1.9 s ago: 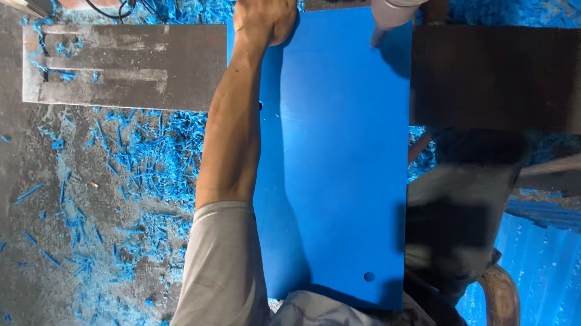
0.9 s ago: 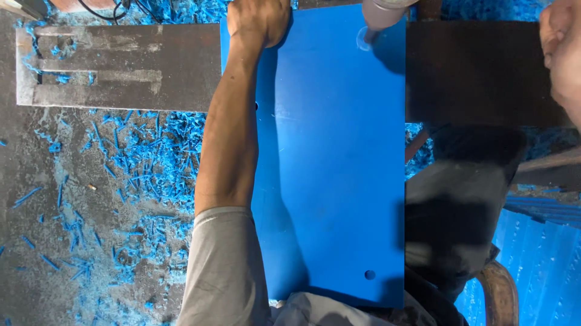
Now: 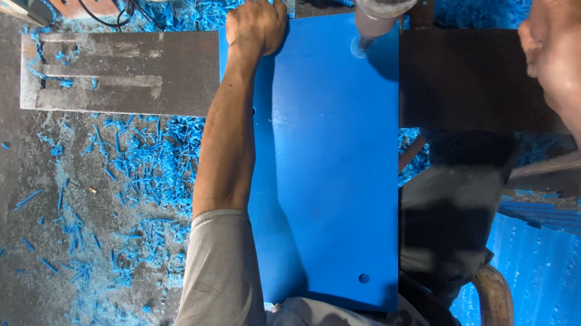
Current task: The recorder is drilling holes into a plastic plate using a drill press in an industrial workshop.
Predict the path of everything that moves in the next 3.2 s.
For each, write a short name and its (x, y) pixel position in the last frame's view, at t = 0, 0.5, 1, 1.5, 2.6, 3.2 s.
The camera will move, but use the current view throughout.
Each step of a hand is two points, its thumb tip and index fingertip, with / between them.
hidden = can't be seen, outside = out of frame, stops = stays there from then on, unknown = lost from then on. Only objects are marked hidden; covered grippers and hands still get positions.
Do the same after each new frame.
blue plastic plate: (314, 159) (311, 163) (310, 165) (313, 163) (317, 172) (318, 165)
left hand: (277, 6)/(269, 16) (272, 17)/(270, 15) (274, 17)/(270, 19) (274, 20)/(272, 17) (282, 23)/(277, 28) (281, 24)/(277, 29)
right hand: outside/(542, 49) (536, 15)/(525, 54) (538, 14)/(524, 34) (539, 23)/(525, 5) outside/(509, 15) outside

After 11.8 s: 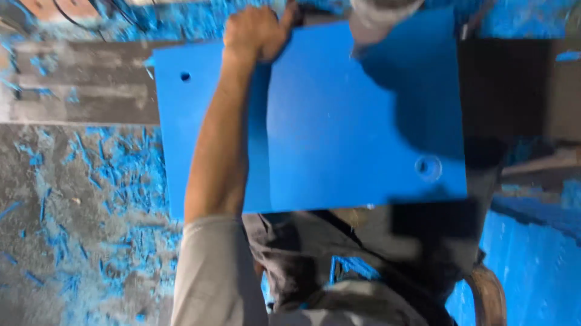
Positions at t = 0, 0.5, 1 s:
left hand: (291, 2)/(266, 13) outside/(263, 7) outside/(264, 18)

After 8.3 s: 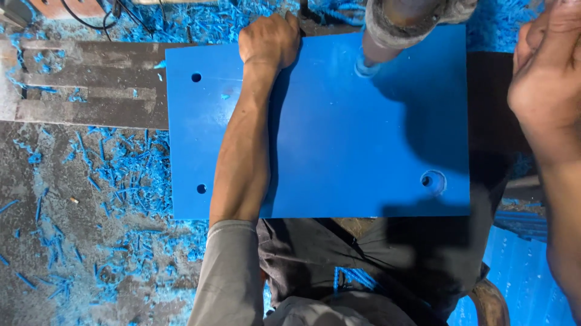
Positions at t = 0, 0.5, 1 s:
right hand: (568, 13)/(537, 65) (570, 13)/(534, 52) (550, 6)/(533, 12)

